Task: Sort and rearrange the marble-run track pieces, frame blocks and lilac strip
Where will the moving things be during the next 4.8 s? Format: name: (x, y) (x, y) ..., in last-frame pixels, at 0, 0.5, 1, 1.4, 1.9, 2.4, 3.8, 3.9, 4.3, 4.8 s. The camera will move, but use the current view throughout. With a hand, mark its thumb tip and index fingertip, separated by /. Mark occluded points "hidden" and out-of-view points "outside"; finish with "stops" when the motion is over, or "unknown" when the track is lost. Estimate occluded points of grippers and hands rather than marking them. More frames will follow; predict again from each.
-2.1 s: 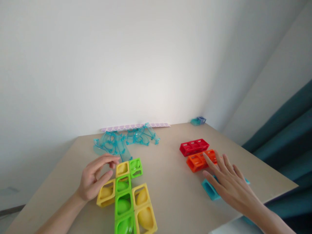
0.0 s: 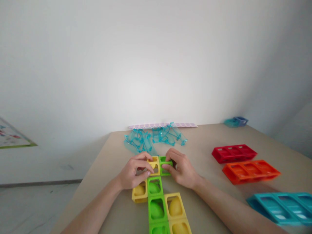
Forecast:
green cube frame block: (166, 166) (167, 167) (178, 176) (181, 158) (172, 166) (167, 164) (168, 163) (166, 166) (148, 155) (130, 148)
green cube frame block: (155, 187) (155, 187) (150, 183) (142, 188) (141, 195) (140, 196) (145, 172) (145, 172) (145, 175) (141, 172)
green cube frame block: (157, 209) (157, 209) (159, 200) (154, 197) (157, 199) (160, 202) (158, 209) stops
green cube frame block: (159, 229) (159, 229) (171, 222) (169, 208) (174, 202) (177, 200) (176, 209) stops
yellow cube frame block: (154, 166) (155, 165) (175, 157) (173, 156) (159, 164) (157, 164) (154, 169) stops
yellow cube frame block: (140, 192) (140, 192) (138, 198) (132, 207) (136, 221) (138, 221) (141, 194) (141, 195) (140, 192) (140, 192)
yellow cube frame block: (175, 206) (175, 206) (171, 188) (161, 179) (158, 177) (158, 179) (156, 185) stops
yellow cube frame block: (181, 227) (181, 227) (184, 206) (174, 187) (171, 182) (171, 179) (170, 183) stops
left hand: (151, 171)/(154, 173) (152, 175)/(156, 158) (146, 178)/(159, 170) (138, 181)/(136, 182) (140, 190)/(134, 186) (142, 191)/(132, 187) (157, 177)/(158, 165) (159, 179)/(159, 158) (148, 157)/(147, 153) (127, 148)/(132, 149)
right hand: (164, 165)/(169, 165) (166, 168)/(172, 171) (175, 159)/(181, 169) (181, 161)/(175, 156) (169, 173)/(161, 160) (166, 177)/(157, 169) (172, 162)/(175, 162) (171, 165)/(173, 166) (162, 181)/(160, 171) (137, 180)/(140, 170)

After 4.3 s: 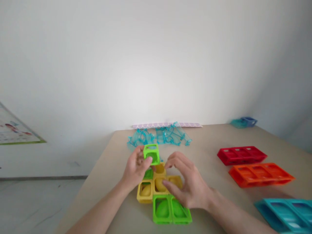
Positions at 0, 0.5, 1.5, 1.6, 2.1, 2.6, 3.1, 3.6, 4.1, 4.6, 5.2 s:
green cube frame block: (152, 155) (134, 147) (141, 151) (140, 151) (139, 149) (149, 159) (152, 162) (146, 156) (142, 158) stops
green cube frame block: (148, 174) (144, 171) (155, 152) (155, 152) (153, 148) (165, 167) (166, 171) (160, 159) (158, 154) (158, 155) (155, 148)
green cube frame block: (162, 209) (162, 209) (162, 209) (162, 209) (162, 209) (161, 202) (160, 194) stops
green cube frame block: (181, 210) (181, 210) (181, 210) (181, 210) (181, 210) (177, 202) (173, 195) (172, 169) (167, 167) (167, 166) (173, 161)
yellow cube frame block: (145, 191) (145, 191) (145, 191) (145, 191) (145, 191) (143, 193) (140, 195) stops
yellow cube frame block: (160, 185) (160, 185) (160, 185) (160, 185) (160, 185) (156, 183) (149, 179) stops
left hand: (152, 157)/(151, 152) (131, 147)/(135, 148) (143, 158)/(139, 150) (143, 155)/(141, 150) (147, 153)/(139, 147) (156, 166)/(149, 152) (158, 170)/(153, 145) (154, 159)/(148, 149) (150, 155)/(143, 156) (149, 157)/(144, 157) (151, 154)/(145, 157)
right hand: (165, 181)/(164, 171) (140, 179)/(144, 169) (154, 146)/(155, 156) (154, 146)/(157, 156) (156, 156)/(158, 152) unknown

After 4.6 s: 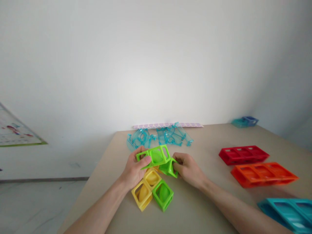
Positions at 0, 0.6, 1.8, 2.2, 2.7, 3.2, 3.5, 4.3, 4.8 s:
green cube frame block: (144, 159) (145, 160) (150, 168) (149, 170) (147, 169) (146, 169) (146, 168) (150, 164) (153, 167)
green cube frame block: (160, 155) (157, 149) (152, 152) (151, 153) (145, 152) (146, 152) (146, 151) (143, 151) (144, 153)
green cube frame block: (163, 195) (163, 195) (163, 195) (163, 195) (163, 195) (165, 190) (166, 191) (164, 155) (169, 159)
green cube frame block: (169, 167) (175, 161) (167, 152) (166, 155) (161, 153) (161, 151) (160, 150) (154, 141) (157, 144)
left hand: (151, 158)/(146, 158) (153, 154)/(147, 158) (156, 158)/(151, 148) (154, 157)/(152, 150) (153, 157)/(150, 148) (148, 156)/(153, 152) (148, 155)/(154, 152) (151, 154)/(153, 143) (155, 160)/(151, 147)
right hand: (175, 168)/(175, 169) (174, 159)/(172, 163) (171, 162)/(176, 155) (171, 167)/(177, 155) (168, 168)/(169, 156) (163, 201)/(165, 187) (168, 187)/(162, 187) (172, 158)/(168, 150) (172, 151)/(168, 156)

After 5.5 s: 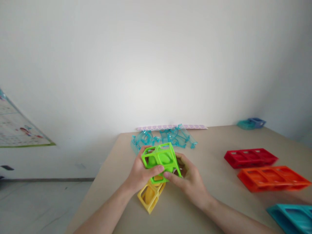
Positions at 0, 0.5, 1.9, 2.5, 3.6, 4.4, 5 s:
green cube frame block: (156, 174) (156, 174) (155, 172) (154, 173) (231, 141) (232, 139) (232, 139)
green cube frame block: (151, 157) (150, 157) (155, 155) (154, 155) (230, 132) (234, 130) (234, 130)
green cube frame block: (172, 170) (172, 170) (171, 172) (170, 173) (242, 141) (244, 138) (244, 138)
green cube frame block: (166, 154) (166, 153) (171, 155) (170, 156) (239, 132) (247, 129) (247, 129)
yellow cube frame block: (149, 197) (149, 197) (149, 197) (149, 197) (148, 202) (157, 195) (152, 209)
yellow cube frame block: (158, 186) (158, 186) (158, 186) (158, 186) (157, 189) (163, 177) (162, 191)
yellow cube frame block: hidden hidden hidden hidden (165, 173) (174, 168) (179, 161)
left hand: (162, 168)/(154, 151) (163, 167)/(155, 148) (162, 165)/(157, 149) (160, 162)/(157, 149) (161, 166)/(164, 167) (149, 153)/(156, 158) (160, 172)/(159, 175)
right hand: (164, 173)/(167, 155) (167, 169)/(169, 153) (171, 165)/(168, 156) (171, 165)/(167, 156) (227, 127)/(226, 122) (171, 179)/(167, 166) (170, 165)/(174, 154)

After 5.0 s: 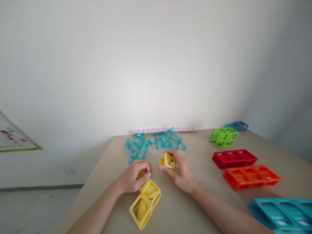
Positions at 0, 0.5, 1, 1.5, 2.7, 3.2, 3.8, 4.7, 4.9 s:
yellow cube frame block: (142, 175) (142, 175) (131, 167) (133, 169) (146, 160) (146, 155) (150, 157) (161, 157) (162, 157)
yellow cube frame block: (141, 211) (146, 214) (148, 174) (149, 183) (166, 170) (168, 170) (166, 171) (172, 175) (173, 175)
yellow cube frame block: (151, 192) (153, 191) (141, 162) (143, 165) (143, 177) (150, 168) (150, 172) (158, 173) (160, 172)
yellow cube frame block: (168, 162) (171, 164) (166, 169) (161, 174) (166, 155) (166, 155) (165, 156) (174, 159) (175, 159)
left hand: (151, 174)/(150, 178) (150, 167)/(150, 177) (127, 150)/(128, 164) (129, 152)/(129, 166) (144, 154)/(150, 158) (144, 153)/(147, 153) (147, 155)/(147, 155) (156, 169)/(153, 154) (157, 169)/(160, 161)
right hand: (160, 166)/(165, 156) (163, 163)/(164, 157) (163, 162)/(159, 162) (165, 158)/(153, 167) (168, 156)/(166, 159) (168, 158)/(164, 157) (164, 160)/(163, 153) (167, 156)/(166, 153) (168, 155)/(166, 153)

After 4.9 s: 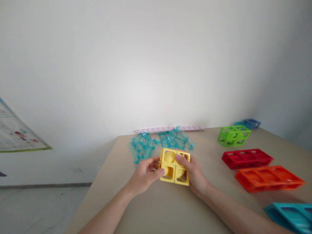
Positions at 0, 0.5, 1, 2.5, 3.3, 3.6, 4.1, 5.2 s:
yellow cube frame block: (169, 157) (169, 155) (172, 150) (174, 148) (171, 153) (167, 168) (166, 173) (200, 125)
yellow cube frame block: (182, 175) (181, 174) (182, 170) (180, 169) (180, 173) (181, 180) (179, 181) (209, 132)
yellow cube frame block: (167, 172) (157, 168) (162, 162) (162, 158) (166, 166) (169, 181) (167, 181) (199, 132)
yellow cube frame block: (183, 159) (184, 157) (186, 155) (187, 155) (185, 158) (181, 165) (179, 168) (210, 124)
left hand: (165, 169)/(167, 160) (162, 166)/(161, 152) (151, 154)/(154, 152) (160, 162)/(160, 162) (163, 166)/(156, 169) (172, 184)/(166, 158) (175, 186)/(170, 163) (178, 195)/(174, 166)
right hand: (176, 154)/(173, 153) (175, 153)/(175, 154) (179, 150)/(178, 155) (180, 149)/(177, 152) (178, 155)/(181, 152) (176, 161)/(176, 158) (172, 161)/(172, 164) (205, 131)/(202, 122)

